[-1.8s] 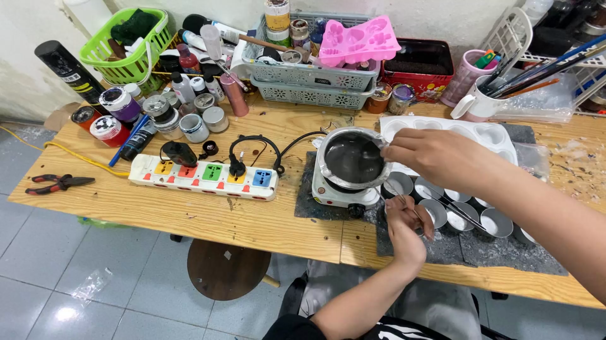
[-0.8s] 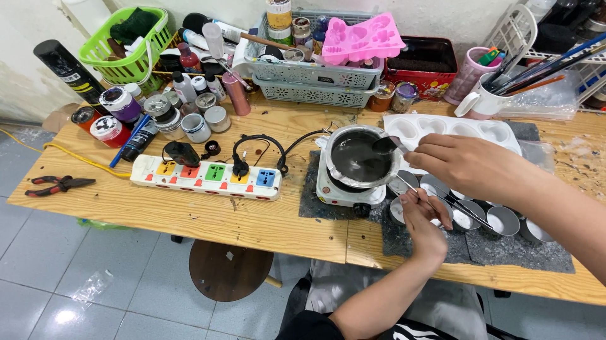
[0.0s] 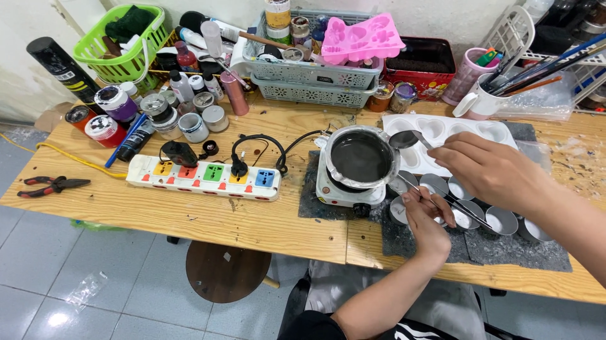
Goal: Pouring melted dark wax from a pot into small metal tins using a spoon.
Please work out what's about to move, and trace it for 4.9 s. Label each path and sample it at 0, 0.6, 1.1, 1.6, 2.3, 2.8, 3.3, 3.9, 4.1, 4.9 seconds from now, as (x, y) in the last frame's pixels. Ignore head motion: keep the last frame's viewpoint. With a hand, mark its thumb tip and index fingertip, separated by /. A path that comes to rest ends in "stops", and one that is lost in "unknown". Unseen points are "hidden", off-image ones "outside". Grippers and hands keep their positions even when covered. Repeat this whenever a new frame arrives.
metal spoon: (419, 137) (403, 158) (430, 150) (386, 132) (387, 138) (386, 145) (356, 132) (374, 131) (371, 145) (385, 141)
left hand: (400, 194)/(429, 198) (399, 195)/(428, 198) (401, 194)/(429, 198) (399, 193)/(428, 197) (397, 193)/(426, 197) (378, 201)/(404, 215) (356, 202)/(375, 216) (341, 203)/(360, 210) (332, 201)/(352, 209) (304, 196)/(312, 184)
right hand: (450, 170)/(433, 152) (439, 201)/(423, 177) (449, 164)/(448, 157) (421, 160)/(402, 144) (425, 165)/(401, 146) (415, 152)/(408, 143) (391, 148)/(384, 141) (408, 138)/(401, 135) (405, 148)/(399, 147) (399, 154)/(394, 147)

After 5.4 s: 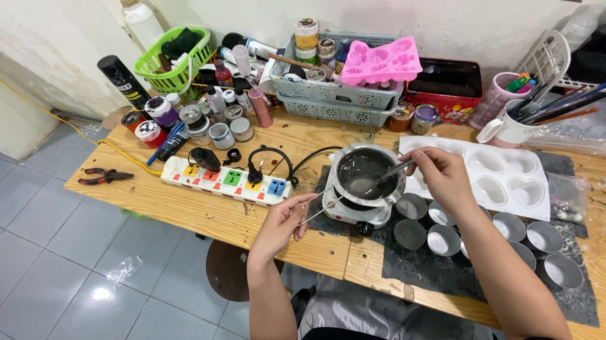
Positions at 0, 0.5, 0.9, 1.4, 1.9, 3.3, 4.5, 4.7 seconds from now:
right hand: (416, 155)/(404, 159) (414, 174)/(409, 175) (422, 162)/(409, 166) (413, 174)/(406, 169) (426, 162)/(414, 165) (428, 161)/(417, 160) (422, 164)/(411, 163) (417, 174)/(408, 171)

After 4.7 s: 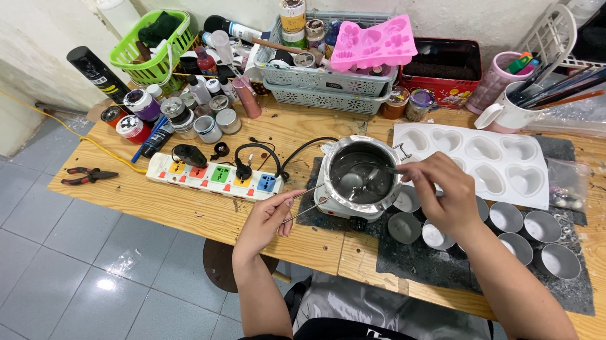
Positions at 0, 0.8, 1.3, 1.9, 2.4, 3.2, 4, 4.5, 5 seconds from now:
left hand: (291, 201)/(303, 192) (291, 200)/(304, 191) (295, 207)/(305, 193) (308, 235)/(320, 220) (333, 254)/(341, 240) (359, 234)/(379, 237) (364, 236)/(384, 238) stops
right hand: (411, 171)/(401, 168) (407, 163)/(395, 165) (409, 162)/(399, 163) (406, 163)/(399, 161) (403, 162)/(393, 168) (403, 163)/(395, 163) (399, 174)/(393, 167) (406, 163)/(395, 164) (419, 157)/(410, 156)

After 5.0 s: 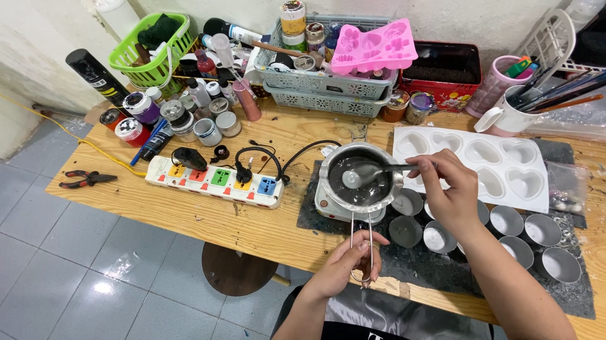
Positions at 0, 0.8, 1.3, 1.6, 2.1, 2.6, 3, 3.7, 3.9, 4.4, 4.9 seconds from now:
metal spoon: (383, 170) (391, 185) (379, 177) (375, 178) (385, 176) (384, 181) (382, 177) (383, 178) (383, 178) (380, 174) (378, 176)
left hand: (365, 241)/(384, 244) (364, 239)/(383, 244) (363, 240)/(382, 244) (363, 240)/(381, 245) (363, 239)/(382, 245) (363, 239)/(383, 244) (363, 239)/(380, 250) (352, 235)/(361, 251) (357, 237)/(366, 252) (358, 234)/(373, 245) (361, 235)/(374, 245)
right hand: (420, 161)/(410, 160) (403, 178)/(397, 178) (415, 161)/(403, 162) (407, 166)/(398, 167) (416, 160)/(404, 163) (414, 160)/(402, 165) (414, 159)/(403, 164) (413, 162)/(402, 165) (414, 160)/(403, 163) (406, 158)/(396, 161) (400, 158)/(391, 163)

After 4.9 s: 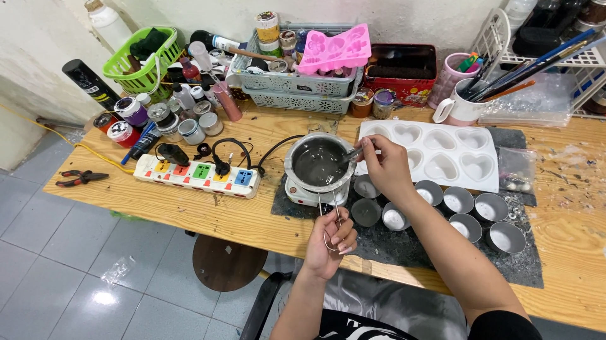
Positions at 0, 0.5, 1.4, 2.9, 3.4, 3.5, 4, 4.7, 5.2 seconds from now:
small metal melting pot with wire handle: (320, 162) (321, 163) (328, 164) (338, 167) stops
metal spoon: (346, 159) (346, 157) (352, 153) (357, 145) (358, 139) (358, 144) (364, 152) (374, 159) (366, 158)
left hand: (332, 212)/(343, 220) (334, 212)/(345, 222) (333, 218)/(347, 225) (273, 183)/(279, 182) (291, 192)/(284, 176) (291, 192)/(283, 176) (291, 191)/(283, 176) (296, 194)/(285, 182) (296, 195)/(284, 182)
right hand: (363, 141)/(357, 147) (367, 139)/(361, 145) (377, 141)/(371, 143) (382, 148)/(376, 145) (389, 156)/(381, 149) (388, 165)/(377, 154) (388, 168)/(376, 160) (388, 174)/(388, 167) (383, 177)/(382, 170)

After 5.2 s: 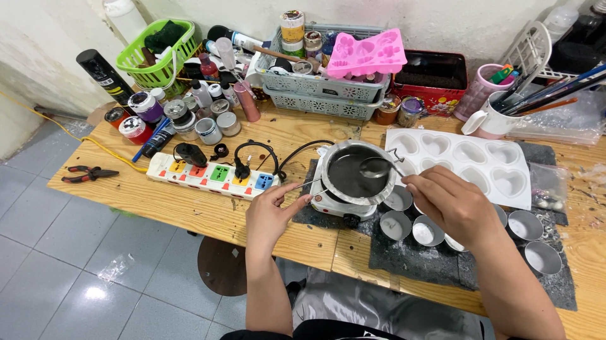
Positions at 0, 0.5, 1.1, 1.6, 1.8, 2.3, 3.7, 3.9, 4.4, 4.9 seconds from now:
metal spoon: (392, 166) (399, 178) (417, 178) (398, 191) (383, 191) (371, 158) (379, 164) (390, 145) (423, 157) (422, 156)
left hand: (311, 200)/(299, 186) (312, 200)/(299, 187) (314, 205)/(298, 192) (315, 208)/(296, 196) (315, 211)/(303, 209) (342, 238)/(349, 244) (390, 206)/(421, 210) stops
right hand: (410, 187)/(409, 179) (407, 200)/(410, 193) (428, 199)/(433, 192) (402, 223)/(405, 208) (399, 213)/(403, 204) (394, 176)/(387, 163) (404, 173)/(388, 164) (424, 160)/(414, 148) (461, 174)/(456, 170) (451, 181)/(445, 174)

